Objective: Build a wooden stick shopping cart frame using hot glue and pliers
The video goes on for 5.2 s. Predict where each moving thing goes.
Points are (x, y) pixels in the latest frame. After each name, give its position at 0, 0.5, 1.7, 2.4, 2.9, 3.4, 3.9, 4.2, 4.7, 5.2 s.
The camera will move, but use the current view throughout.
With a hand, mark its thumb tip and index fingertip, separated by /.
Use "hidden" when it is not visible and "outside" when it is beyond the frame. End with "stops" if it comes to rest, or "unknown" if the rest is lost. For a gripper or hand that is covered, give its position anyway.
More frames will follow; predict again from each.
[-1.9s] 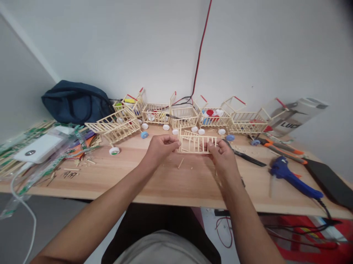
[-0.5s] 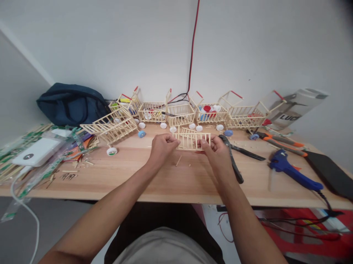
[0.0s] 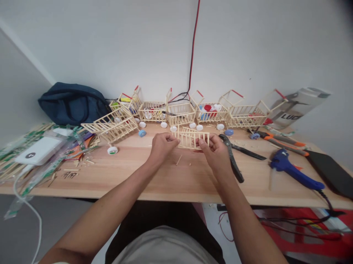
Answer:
ladder-shaped wooden stick panel: (191, 141) (191, 140) (184, 149) stops
thin wooden stick: (178, 132) (177, 131) (172, 138) (179, 138) (179, 142) (178, 144) (178, 145) (179, 144) (178, 143) (181, 140)
left hand: (179, 141)/(176, 144) (179, 140)/(176, 144) (171, 145)/(170, 148) (178, 144)/(174, 148) (169, 152)/(174, 150) (171, 154)/(175, 154) (173, 153)/(176, 154) (173, 153)/(177, 154) (173, 153)/(176, 155) (168, 144)/(169, 140)
right hand: (199, 139)/(200, 139) (199, 139)/(200, 140) (197, 147)/(200, 154) (178, 132)/(182, 137) (179, 136)/(182, 141) (178, 137)/(183, 143) (178, 137)/(184, 143) (178, 137)/(183, 144) (177, 137)/(181, 144) (181, 133)/(184, 138)

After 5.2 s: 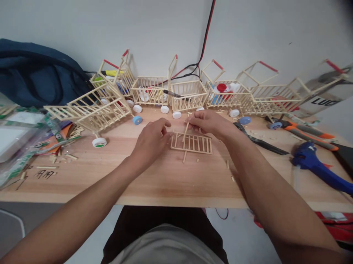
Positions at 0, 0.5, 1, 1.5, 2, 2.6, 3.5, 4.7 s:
ladder-shaped wooden stick panel: (191, 143) (191, 143) (193, 143) (191, 143) (185, 143) (173, 132) (172, 135) (172, 136)
thin wooden stick: (186, 130) (194, 125) (189, 123) (188, 127) (180, 133) (174, 121) stops
left hand: (170, 135)/(171, 130) (171, 135)/(175, 127) (171, 146)/(177, 146) (169, 142)/(170, 145) (158, 138)/(163, 134) (170, 125)/(176, 124) (166, 128)/(170, 127) (166, 124)/(170, 129)
right hand: (187, 121)/(190, 128) (194, 116)/(198, 122) (196, 121)/(199, 120) (194, 123)/(197, 122) (186, 127)/(188, 127) (184, 116)/(185, 118) (183, 116)/(184, 118) (181, 122)/(180, 121)

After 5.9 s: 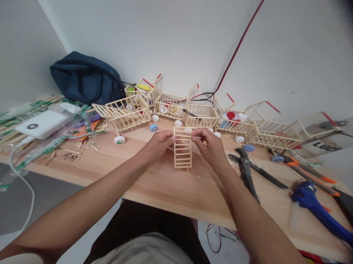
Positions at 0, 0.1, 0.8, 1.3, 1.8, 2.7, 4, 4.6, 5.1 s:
ladder-shaped wooden stick panel: (183, 147) (183, 147) (183, 148) (183, 148) (183, 148) (182, 148) (167, 139) stops
thin wooden stick: (185, 136) (185, 136) (185, 135) (185, 135) (185, 135) (184, 135) (182, 134) (191, 135) (194, 130)
left hand: (181, 137)/(181, 142) (181, 137)/(181, 142) (181, 138)/(182, 142) (182, 138)/(183, 142) (183, 138)/(182, 143) (181, 138)/(181, 143) (160, 132)/(156, 140) (191, 138)/(188, 141) (186, 135)/(185, 140)
right hand: (193, 137)/(192, 137) (193, 137)/(191, 137) (194, 138)/(192, 137) (194, 138)/(194, 137) (195, 138)/(193, 138) (195, 138)/(193, 138) (196, 137)/(195, 138) (194, 137)/(194, 138) (216, 127)/(211, 124)

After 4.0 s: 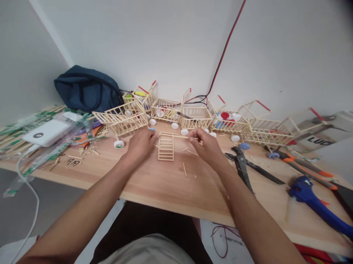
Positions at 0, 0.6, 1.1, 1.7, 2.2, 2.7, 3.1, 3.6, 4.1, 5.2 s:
thin wooden stick: (178, 136) (186, 136) (188, 131) (190, 138) (191, 138) (189, 131) (188, 134) (188, 135) (187, 138) (191, 140)
black cutting pliers: (244, 164) (244, 164) (244, 164) (244, 164) (245, 162) (211, 155) (203, 153) (199, 152) (198, 152) (202, 154)
left hand: (157, 135)/(153, 143) (186, 139)/(184, 143) (181, 137)/(181, 141) (185, 142)/(183, 148) (189, 141)/(186, 147) (189, 136)/(186, 142) (188, 138)/(184, 143) (189, 139)/(183, 140) (190, 139)/(182, 142) (187, 141)/(188, 150)
right hand: (191, 138)/(190, 139) (189, 138)/(188, 139) (207, 127)/(203, 125) (258, 173)/(262, 159) (250, 173)/(258, 162) (210, 167)/(210, 156) (200, 165)/(207, 151) (195, 164)/(204, 152) (194, 164)/(201, 157) (199, 164)/(203, 174)

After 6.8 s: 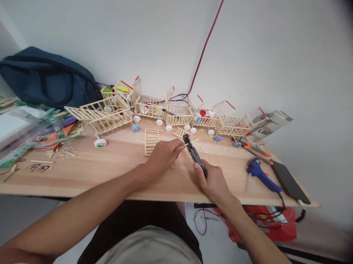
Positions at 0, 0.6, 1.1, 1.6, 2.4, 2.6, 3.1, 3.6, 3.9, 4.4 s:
thin wooden stick: (186, 144) (186, 146) (189, 148) (189, 148) (193, 150) (191, 149) (190, 150) (169, 141) (151, 130) (149, 131)
black cutting pliers: (195, 155) (195, 156) (198, 159) (197, 158) (211, 153) (221, 154) (219, 158) stops
left hand: (183, 146)/(184, 152) (182, 148)/(183, 153) (186, 151)/(186, 157) (186, 150)/(187, 157) (188, 149)/(188, 156) (189, 148)/(190, 153) (190, 149)/(188, 158) (163, 141)/(167, 143) (144, 125)/(145, 130) (139, 133)/(144, 135)
right hand: (194, 164)/(195, 170) (194, 165)/(197, 173) (197, 168)/(199, 175) (196, 167)/(199, 174) (208, 161)/(215, 171) (216, 159)/(227, 164) (208, 153)/(206, 144) (174, 141)/(172, 143) (161, 132)/(160, 135) (158, 133)/(156, 136)

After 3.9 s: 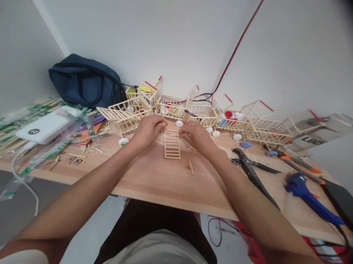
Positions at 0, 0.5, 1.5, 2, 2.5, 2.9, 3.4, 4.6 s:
thin wooden stick: (172, 131) (169, 131) (169, 132) (169, 132) (169, 131) (171, 132) (175, 132) (191, 124)
left hand: (165, 126)/(166, 131) (159, 133)/(164, 135) (160, 136)/(164, 139) (161, 136)/(165, 138) (160, 135)/(165, 138) (160, 134)/(165, 135) (169, 137)/(174, 139) (196, 120)/(191, 123)

